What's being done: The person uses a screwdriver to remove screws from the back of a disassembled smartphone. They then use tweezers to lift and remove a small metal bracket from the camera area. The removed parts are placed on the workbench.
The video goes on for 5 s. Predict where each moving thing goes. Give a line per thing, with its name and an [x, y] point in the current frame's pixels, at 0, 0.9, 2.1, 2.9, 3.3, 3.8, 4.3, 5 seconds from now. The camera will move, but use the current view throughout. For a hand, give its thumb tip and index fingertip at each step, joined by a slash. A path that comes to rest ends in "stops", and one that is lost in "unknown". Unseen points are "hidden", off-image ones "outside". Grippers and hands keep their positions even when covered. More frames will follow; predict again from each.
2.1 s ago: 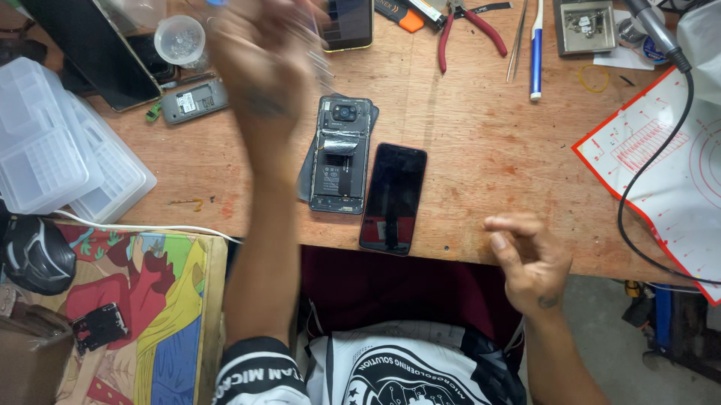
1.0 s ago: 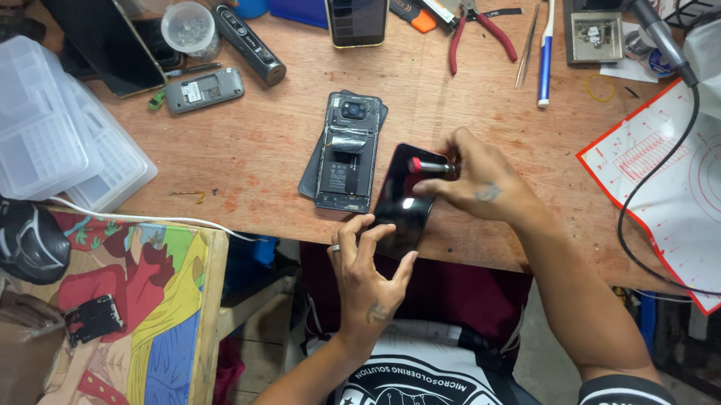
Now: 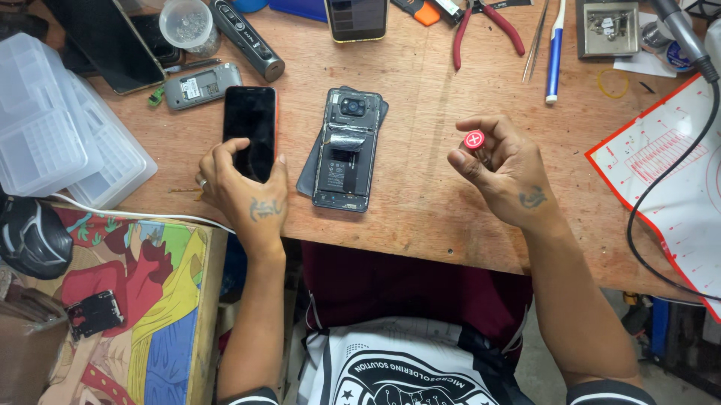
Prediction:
disassembled smartphone with exposed back: [347, 150] [350, 144] [445, 169] [441, 189] stops
red-capped precision screwdriver: [477, 145] [493, 131] [540, 104] [491, 135] [485, 133] [475, 132] [481, 140] [482, 141]
left hand: [286, 161]/[247, 144] [381, 169]/[328, 117] [449, 212]/[432, 140] [458, 219]/[455, 181] [451, 223]/[453, 181] stops
right hand: [452, 153]/[459, 128] [471, 144]/[480, 126] [524, 121]/[517, 118] [470, 152]/[501, 107] [463, 150]/[489, 107] [455, 149]/[477, 109] [465, 144]/[472, 117] [466, 145]/[473, 120]

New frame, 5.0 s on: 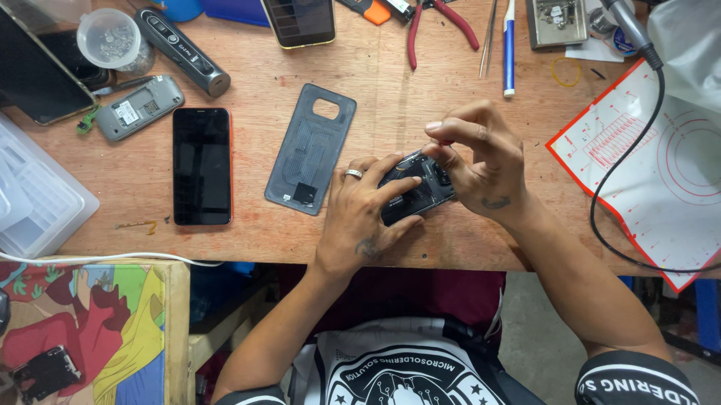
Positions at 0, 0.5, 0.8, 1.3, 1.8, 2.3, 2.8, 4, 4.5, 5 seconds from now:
red-capped precision screwdriver: [440, 144] [445, 133] [440, 139] [440, 135] [443, 137] [452, 131] [445, 134] [469, 122] [471, 128] [469, 129]
right hand: [425, 149]/[429, 124] [442, 141]/[448, 108] [433, 146]/[438, 112] [430, 154]/[444, 113] [432, 148]/[443, 113] [439, 144]/[456, 102] [437, 146]/[448, 104] [457, 130]/[473, 97] [454, 129]/[479, 103] [464, 132]/[465, 108]

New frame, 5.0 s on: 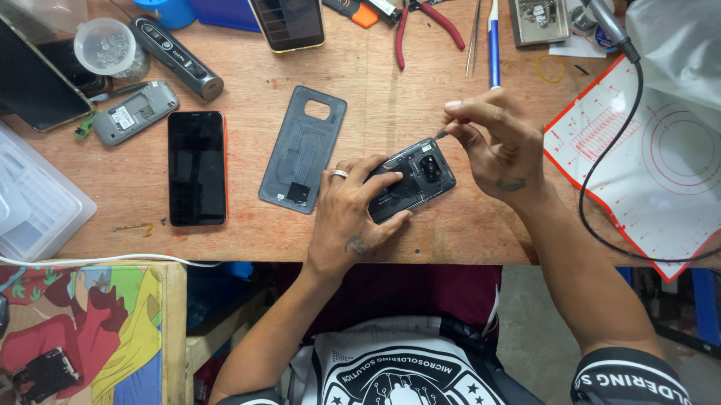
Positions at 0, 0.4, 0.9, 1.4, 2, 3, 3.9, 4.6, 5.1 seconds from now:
red-capped precision screwdriver: [455, 125] [453, 117] [457, 119] [458, 115] [452, 119] [459, 119] [455, 129] [455, 126] [459, 143]
left hand: [406, 218]/[397, 178] [405, 218]/[396, 178] [404, 217]/[395, 177] [405, 217]/[397, 177] [405, 219]/[397, 177] [427, 198]/[409, 148] [428, 204]/[410, 151] stops
right hand: [450, 128]/[449, 104] [450, 126]/[453, 91] [439, 122]/[449, 91] [454, 122]/[463, 86] [443, 122]/[454, 88] [451, 123]/[466, 85] [436, 140]/[454, 110] [454, 135]/[457, 104] [443, 146]/[453, 121]

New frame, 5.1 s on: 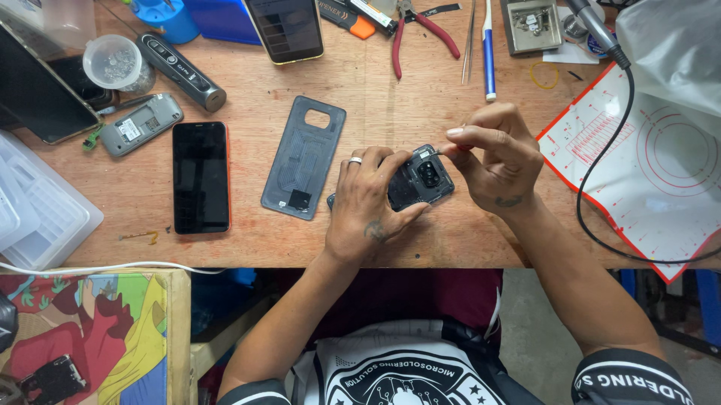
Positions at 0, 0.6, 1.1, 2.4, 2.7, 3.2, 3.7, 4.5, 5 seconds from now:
red-capped precision screwdriver: [453, 149] [456, 135] [452, 137] [459, 124] [441, 134] [431, 143] [430, 149] [436, 149] [441, 137]
right hand: [438, 152]/[446, 127] [449, 143]/[457, 111] [439, 148]/[448, 115] [444, 136]/[462, 96] [430, 146]/[439, 109] [428, 152]/[431, 124] [428, 163]/[426, 132] [423, 152]/[428, 127] [431, 148]/[438, 117]

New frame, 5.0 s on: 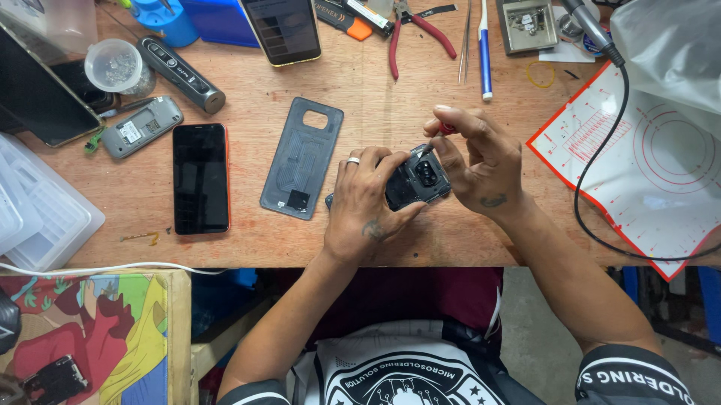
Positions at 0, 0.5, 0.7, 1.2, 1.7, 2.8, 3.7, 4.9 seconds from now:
red-capped precision screwdriver: [439, 135] [436, 139] [439, 133] [436, 149] [423, 158] stops
right hand: [430, 146]/[436, 115] [422, 150]/[433, 116] [425, 150]/[439, 109] [421, 162]/[435, 123] [411, 173]/[423, 139] [412, 174]/[419, 141] [413, 180]/[417, 138] [417, 176]/[414, 140]

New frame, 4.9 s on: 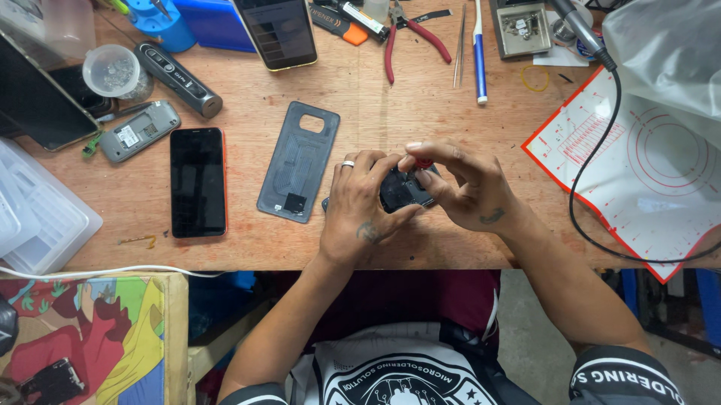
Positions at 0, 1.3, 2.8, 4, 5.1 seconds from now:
red-capped precision screwdriver: [418, 166] [433, 164] [426, 182] [427, 159] [427, 167]
left hand: [421, 212]/[401, 158] [421, 214]/[401, 160] [421, 214]/[401, 160] [398, 209]/[403, 156] [386, 176]/[383, 169]
right hand: [413, 180]/[409, 145] [415, 179]/[429, 142] [414, 191]/[414, 166] [416, 183]/[423, 139] [416, 181]/[423, 147]

